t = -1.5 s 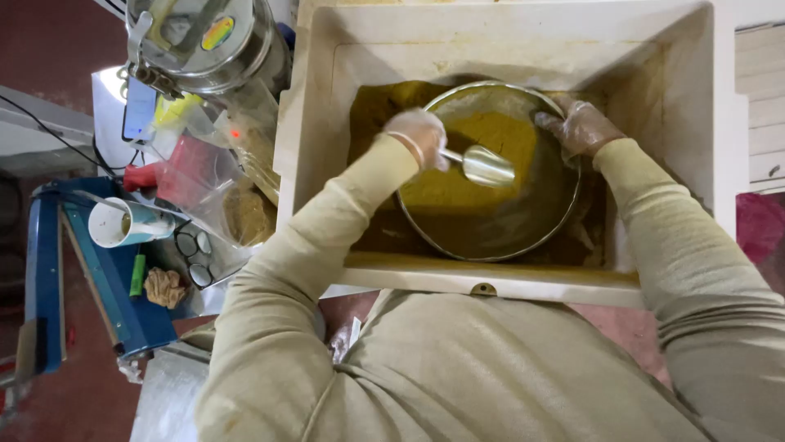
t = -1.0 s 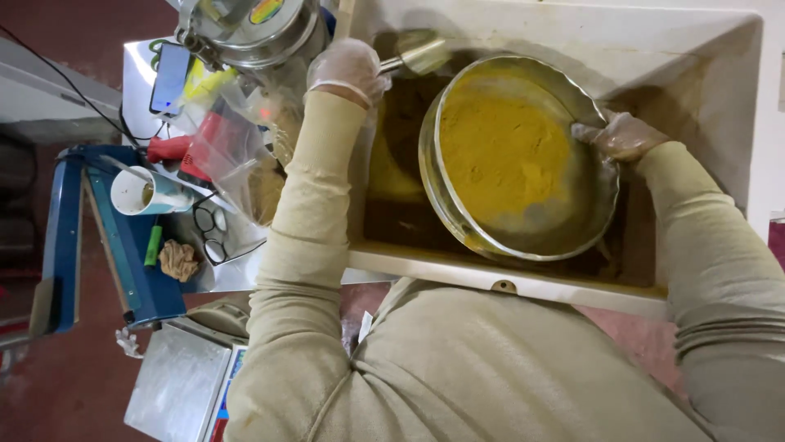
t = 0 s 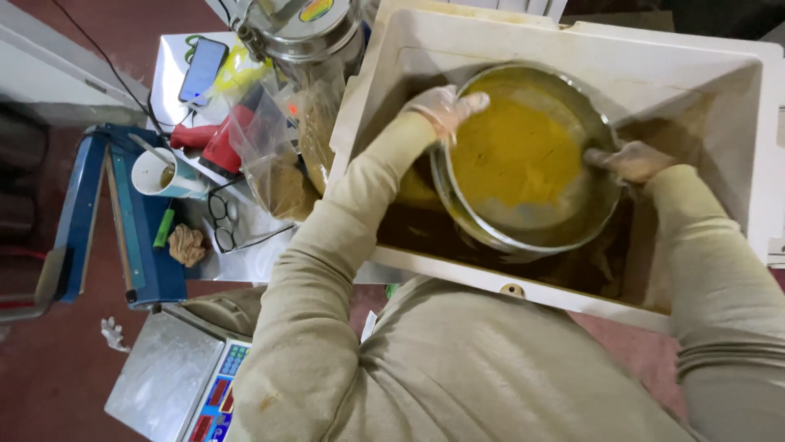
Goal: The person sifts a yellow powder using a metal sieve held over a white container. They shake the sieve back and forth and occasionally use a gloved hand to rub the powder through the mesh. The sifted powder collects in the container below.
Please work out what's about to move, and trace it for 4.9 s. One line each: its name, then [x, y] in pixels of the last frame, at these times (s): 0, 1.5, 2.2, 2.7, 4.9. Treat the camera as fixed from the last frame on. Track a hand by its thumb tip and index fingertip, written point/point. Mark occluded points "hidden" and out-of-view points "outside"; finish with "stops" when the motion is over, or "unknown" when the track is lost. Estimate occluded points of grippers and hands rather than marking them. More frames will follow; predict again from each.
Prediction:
round metal sieve: [526, 161] [529, 173] [525, 174] [508, 159] [560, 185]
left hand: [491, 95]/[452, 84] [448, 145]/[473, 120] [482, 144]/[475, 120] [468, 87]/[451, 82] [492, 131]/[494, 134]
right hand: [586, 155]/[610, 139] [576, 150]/[603, 164] [581, 143]/[596, 144] [581, 154]/[585, 156] [619, 159]/[631, 143]

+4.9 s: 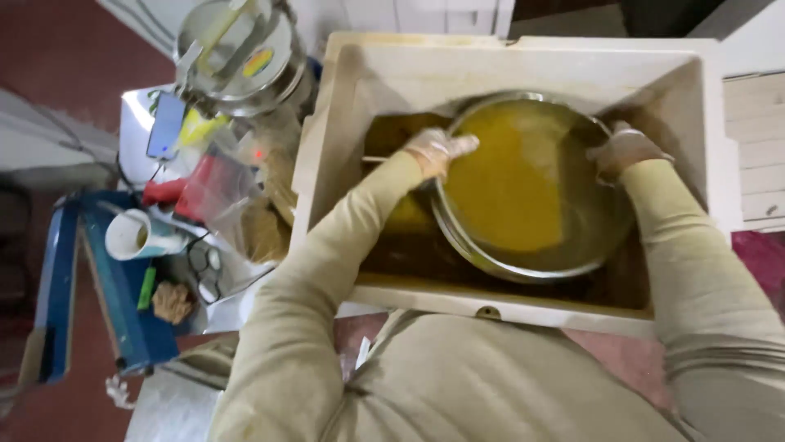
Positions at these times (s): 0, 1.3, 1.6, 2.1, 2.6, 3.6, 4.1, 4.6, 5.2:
round metal sieve: [532, 185] [500, 168] [494, 179] [516, 172] [532, 161] [524, 184] [502, 180] [533, 175] [484, 182]
left hand: [458, 140]/[461, 142] [448, 112]/[440, 114] [447, 128]/[447, 122] [460, 114]/[439, 108] [449, 103]/[454, 101] [467, 123]/[449, 124] [450, 122]/[429, 120] [450, 137]/[461, 111] [449, 129]/[425, 116]
right hand: [586, 154]/[596, 136] [575, 146]/[581, 112] [555, 136]/[572, 117] [575, 148]/[582, 116] [602, 146]/[609, 121] [587, 148]/[598, 114] [570, 157]/[591, 126] [597, 140]/[602, 133] [563, 150]/[567, 139]

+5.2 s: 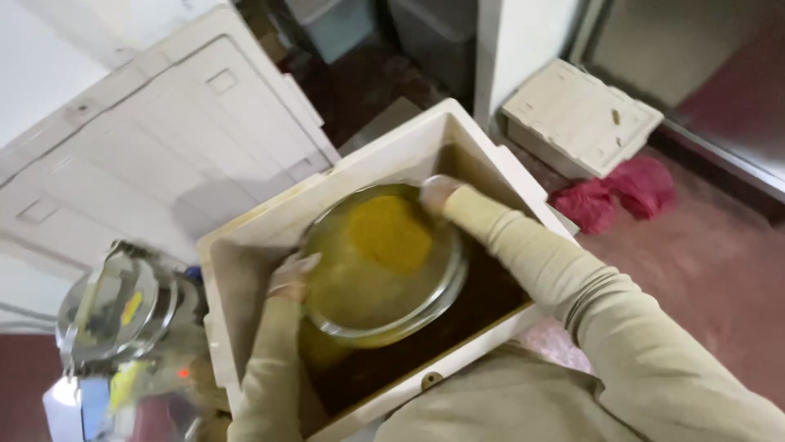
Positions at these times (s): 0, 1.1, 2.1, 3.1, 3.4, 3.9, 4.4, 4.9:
round metal sieve: [384, 264] [423, 238] [408, 236] [399, 246] [384, 259] [397, 239] [406, 238] [382, 260]
left hand: [324, 245]/[304, 244] [341, 244]/[342, 230] [331, 227]/[326, 225] [330, 236]/[322, 236] [315, 242]/[308, 242] [313, 243]/[314, 238] [321, 255]/[320, 254] [308, 249]/[312, 259]
right hand: [428, 205]/[428, 195] [437, 181]/[437, 161] [420, 188]/[423, 163] [424, 202]/[421, 181] [422, 211]/[415, 194] [420, 193]/[406, 172] [452, 197]/[443, 202] [451, 217]/[443, 213]

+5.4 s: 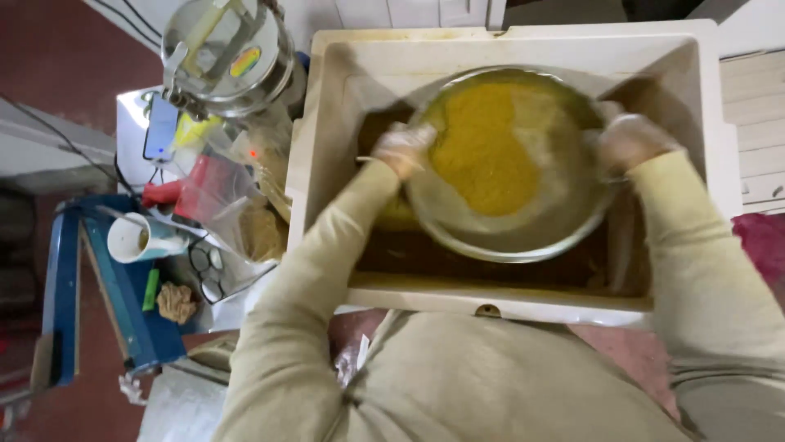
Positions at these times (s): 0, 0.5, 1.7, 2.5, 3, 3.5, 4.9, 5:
round metal sieve: [510, 165] [521, 181] [504, 172] [481, 189] [478, 192] [477, 193] [479, 181] [487, 176]
left hand: [429, 152]/[426, 136] [438, 153]/[443, 142] [426, 143]/[426, 127] [429, 129]/[416, 118] [429, 134]/[425, 120] [427, 140]/[422, 123] [429, 124]/[428, 106] [430, 118]/[427, 100]
right hand: [574, 142]/[597, 115] [583, 146]/[594, 135] [598, 200]/[568, 179] [556, 167]/[584, 174] [460, 239]/[449, 182] [472, 209]/[442, 198] [503, 143]/[501, 123] [529, 110]/[541, 90]

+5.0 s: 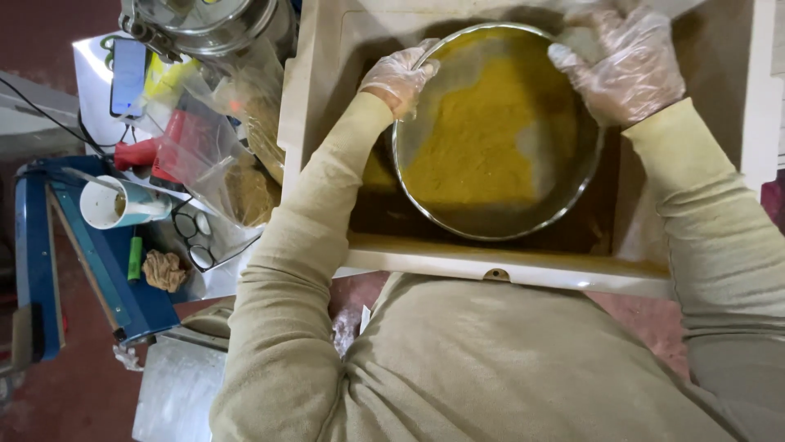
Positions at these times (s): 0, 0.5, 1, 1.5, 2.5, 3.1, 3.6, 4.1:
round metal sieve: [498, 131] [518, 138] [547, 113] [494, 136] [527, 129] [518, 114] [531, 113] [500, 143]
left hand: [437, 64]/[431, 44] [454, 64]/[448, 42] [465, 78]/[442, 79] [428, 96]/[414, 94] [414, 138]/[412, 128] [450, 54]/[408, 49] [439, 84]/[401, 86] [415, 98]/[413, 65]
right hand: [551, 51]/[566, 28] [560, 41]/[547, 15] [650, 102]/[655, 59] [596, 156]/[591, 140] [612, 103]/[619, 72] [600, 81]/[605, 67] [618, 92]/[625, 76] [605, 139]/[604, 138]

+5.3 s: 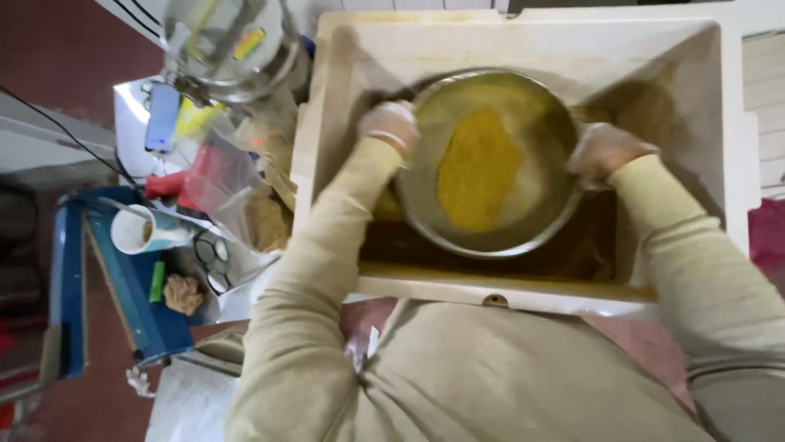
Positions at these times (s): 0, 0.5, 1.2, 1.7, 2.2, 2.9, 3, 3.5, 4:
round metal sieve: [488, 163] [500, 172] [498, 158] [457, 167] [521, 173] [504, 175] [518, 167] [461, 160] [479, 163]
left hand: [410, 126]/[407, 126] [410, 136]/[407, 126] [404, 139]/[398, 112] [384, 128]/[382, 128] [415, 140]/[406, 117] [404, 139]/[409, 123] [415, 147]/[423, 116] [381, 120]/[377, 110] [382, 114]/[386, 102]
right hand: [569, 172]/[581, 171] [592, 156]/[598, 151] [584, 139]/[578, 131] [548, 154]/[558, 153] [601, 148]/[594, 131] [585, 162]/[577, 144] [597, 156]/[595, 143] [549, 164]/[561, 153] [570, 174]/[578, 176]

